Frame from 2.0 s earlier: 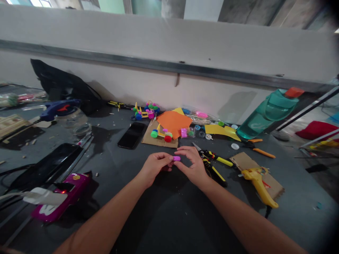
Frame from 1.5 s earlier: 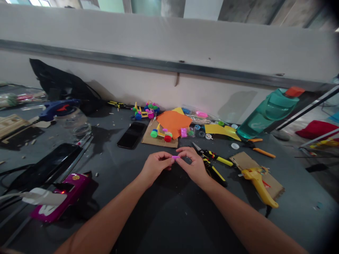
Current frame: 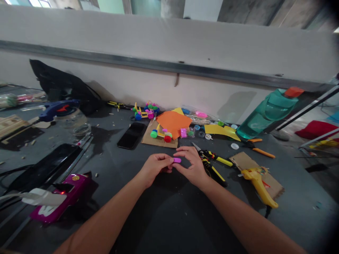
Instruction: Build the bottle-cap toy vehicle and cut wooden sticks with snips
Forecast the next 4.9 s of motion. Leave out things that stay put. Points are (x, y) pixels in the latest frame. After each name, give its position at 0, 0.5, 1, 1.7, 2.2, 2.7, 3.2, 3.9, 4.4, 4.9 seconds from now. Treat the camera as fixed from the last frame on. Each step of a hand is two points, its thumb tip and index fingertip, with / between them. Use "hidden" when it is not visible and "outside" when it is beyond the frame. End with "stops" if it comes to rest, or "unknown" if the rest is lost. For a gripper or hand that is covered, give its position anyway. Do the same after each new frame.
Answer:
left hand: (175, 160)/(173, 164) (173, 157)/(174, 161) (173, 157)/(173, 160) (175, 158)/(174, 161) (175, 159)/(174, 159) (176, 160)/(174, 159) (174, 157)/(174, 156) (173, 158)/(173, 154) (175, 158)/(174, 160) (176, 161)/(175, 160)

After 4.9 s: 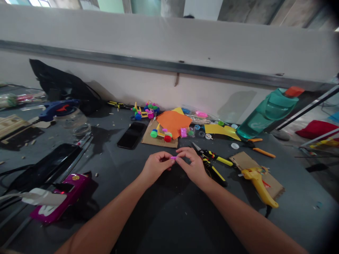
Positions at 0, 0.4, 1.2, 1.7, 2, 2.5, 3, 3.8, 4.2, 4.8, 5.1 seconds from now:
left hand: (176, 160)/(175, 160) (176, 158)/(175, 159) (174, 158)/(174, 160) (173, 159)/(173, 155) (174, 159)/(174, 153) (175, 158)/(174, 160) (176, 159)/(176, 164) stops
right hand: (178, 158)/(178, 160) (178, 157)/(177, 158) (178, 158)/(176, 155) (178, 158)/(176, 155) (179, 157)/(177, 154) (178, 157)/(177, 156) (178, 157)/(178, 158) (180, 157)/(174, 154) stops

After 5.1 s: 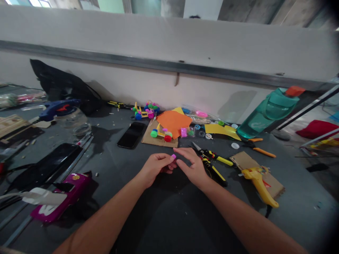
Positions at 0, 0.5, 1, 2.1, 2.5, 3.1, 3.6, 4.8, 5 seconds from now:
left hand: (175, 157)/(176, 163) (174, 157)/(175, 161) (172, 154)/(173, 155) (173, 155)/(174, 156) (172, 156)/(173, 157) (175, 159)/(174, 163) stops

